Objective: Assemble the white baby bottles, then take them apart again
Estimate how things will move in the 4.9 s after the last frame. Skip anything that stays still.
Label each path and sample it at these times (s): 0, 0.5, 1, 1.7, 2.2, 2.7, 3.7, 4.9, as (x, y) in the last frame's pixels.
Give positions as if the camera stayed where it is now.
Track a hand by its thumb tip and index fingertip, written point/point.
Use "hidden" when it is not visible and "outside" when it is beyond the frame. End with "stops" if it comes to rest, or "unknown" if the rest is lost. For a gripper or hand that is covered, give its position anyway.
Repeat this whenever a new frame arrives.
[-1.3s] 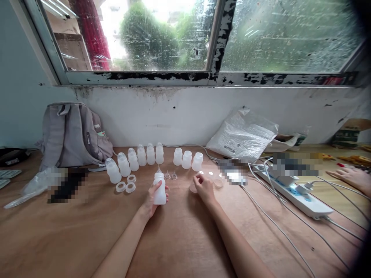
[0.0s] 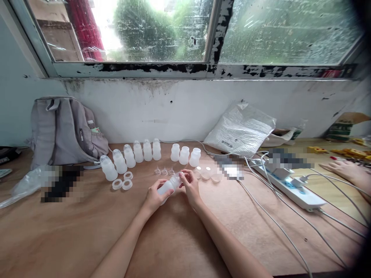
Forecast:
white baby bottle with collar and teat: (168, 188) (168, 193) (165, 199) (166, 193) (161, 181) (165, 150) stops
clear bottle cap: (177, 181) (181, 190) (178, 195) (178, 191) (170, 175) (164, 141) stops
white screw collar ring: (127, 185) (127, 185) (127, 185) (127, 185) (127, 185) (127, 185) hidden (165, 184)
left hand: (172, 192)/(168, 182) (174, 199)/(174, 188) (159, 183)/(164, 184) (161, 181)/(163, 183) (152, 177)/(153, 174) (150, 180)/(150, 172) (151, 182)/(153, 174) (167, 189)/(167, 178)
right hand: (181, 173)/(182, 173) (181, 171)/(177, 186) (176, 177)/(173, 188) (175, 175)/(173, 187) (170, 171)/(171, 168) (165, 141)/(164, 137) (166, 144)/(163, 137) (173, 187)/(171, 183)

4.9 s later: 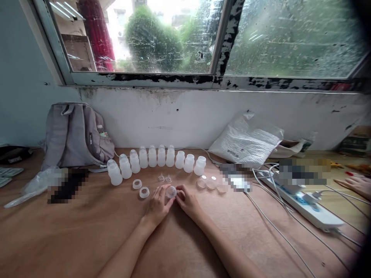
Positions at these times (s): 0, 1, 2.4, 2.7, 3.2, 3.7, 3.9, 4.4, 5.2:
white screw collar ring: (170, 192) (172, 192) (173, 196) (173, 196) (175, 196) (172, 194) (172, 194) (167, 197) (174, 199)
clear silicone teat: hidden (173, 194) (173, 198) (173, 198) (173, 198) (171, 196) (172, 196) (171, 200) (174, 202)
left hand: (172, 198)/(172, 186) (170, 192)/(172, 198) (170, 195)/(171, 197) (170, 197)/(171, 198) (173, 202)/(174, 198) (169, 195)/(171, 194) (169, 195)/(170, 194) (168, 195)/(169, 188) (176, 200)/(178, 195)

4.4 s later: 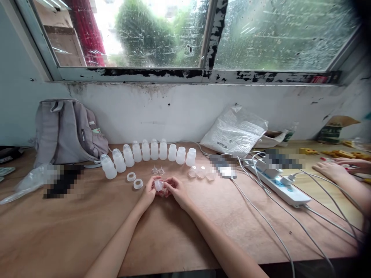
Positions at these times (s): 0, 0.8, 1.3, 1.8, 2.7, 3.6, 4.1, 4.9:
white baby bottle body: (172, 153) (172, 153) (172, 153) (170, 153) (170, 178) (169, 184) (172, 184) (174, 182)
clear silicone teat: (163, 188) (165, 190) (159, 188) (154, 187) (151, 180) (154, 179) stops
left hand: (160, 184)/(161, 178) (167, 188)/(169, 184) (162, 181)/(160, 181) (158, 180)/(158, 183) (152, 176)/(153, 179) (155, 176)/(154, 179) (155, 177)/(156, 175) (154, 178)/(155, 172)
right hand: (165, 183)/(165, 183) (170, 183)/(170, 185) (171, 181)/(171, 173) (171, 156)/(170, 147) (167, 181)/(172, 169) (169, 188)/(165, 176) (174, 176)/(174, 177) (174, 178)/(175, 178)

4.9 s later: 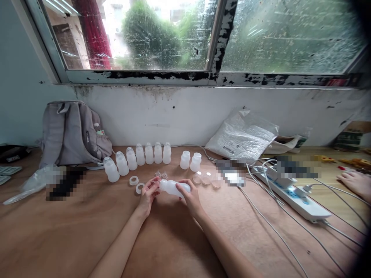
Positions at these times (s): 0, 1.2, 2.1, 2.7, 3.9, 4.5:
left hand: (158, 184)/(158, 177) (162, 185)/(160, 180) (167, 191)/(165, 180) (162, 185)/(161, 181) (164, 187)/(164, 181) (161, 185)/(164, 191)
right hand: (178, 185)/(179, 184) (180, 184)/(180, 184) (180, 182)/(175, 187) (175, 186)/(174, 188) (179, 184)/(178, 187) (175, 193)/(175, 190)

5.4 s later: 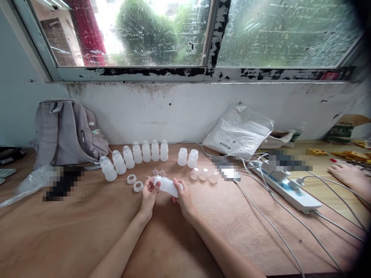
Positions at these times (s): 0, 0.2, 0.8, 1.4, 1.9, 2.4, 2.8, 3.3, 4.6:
white baby bottle body: (171, 188) (168, 186) (158, 191) (158, 190) (160, 190) (164, 194) (162, 192) (162, 193) (163, 197)
white screw collar ring: (158, 181) (157, 179) (159, 174) (163, 175) (166, 178) (176, 188) (174, 186) (174, 188) (175, 194)
clear silicone teat: (152, 179) (150, 176) (159, 167) (165, 169) (170, 171) (182, 185) (179, 184) (179, 186) (180, 194)
clear bottle cap: (194, 175) (194, 175) (192, 177) (177, 186) (184, 176) (185, 182) (180, 183) (180, 186) (180, 194)
left hand: (161, 182)/(159, 179) (164, 185)/(165, 181) (161, 184)/(161, 181) (160, 183)/(159, 179) (162, 184)/(161, 180) (171, 193)/(168, 187) (169, 190)/(164, 186) (157, 181)/(159, 187) (155, 184)/(157, 194)
right hand: (176, 180)/(173, 184) (174, 182)/(170, 182) (196, 174)/(198, 170) (191, 174)/(192, 171) (186, 175)/(186, 170) (188, 172)/(190, 179) (183, 175)/(183, 183) (178, 178)/(178, 187) (180, 185)/(182, 195)

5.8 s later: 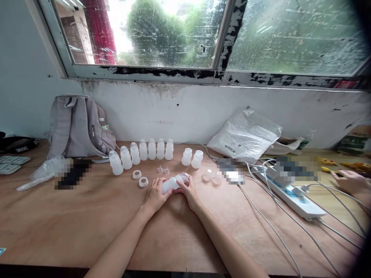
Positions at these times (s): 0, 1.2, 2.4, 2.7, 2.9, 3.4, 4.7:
white baby bottle body: (169, 185) (178, 154) stops
white screw collar ring: (179, 181) (180, 147) stops
clear silicone teat: (184, 178) (181, 143) stops
clear bottle cap: (184, 178) (181, 144) stops
white screw collar ring: (143, 181) (142, 181) (160, 183) (163, 178) (164, 181) (162, 186) (168, 185)
clear silicone teat: (166, 171) (166, 171) (165, 174) (168, 184) (171, 184) (165, 185) (168, 186)
left hand: (171, 188)/(168, 181) (160, 186)/(159, 174) (163, 185)/(160, 178) (165, 183)/(162, 174) (165, 185)/(164, 176) (164, 187)/(163, 182) (166, 187)/(168, 185)
right hand: (179, 181)/(182, 173) (180, 147)/(181, 142) (167, 176)/(167, 175) (169, 189)/(165, 184) (173, 186)/(168, 179) (165, 182)/(165, 182) (170, 186)/(171, 185)

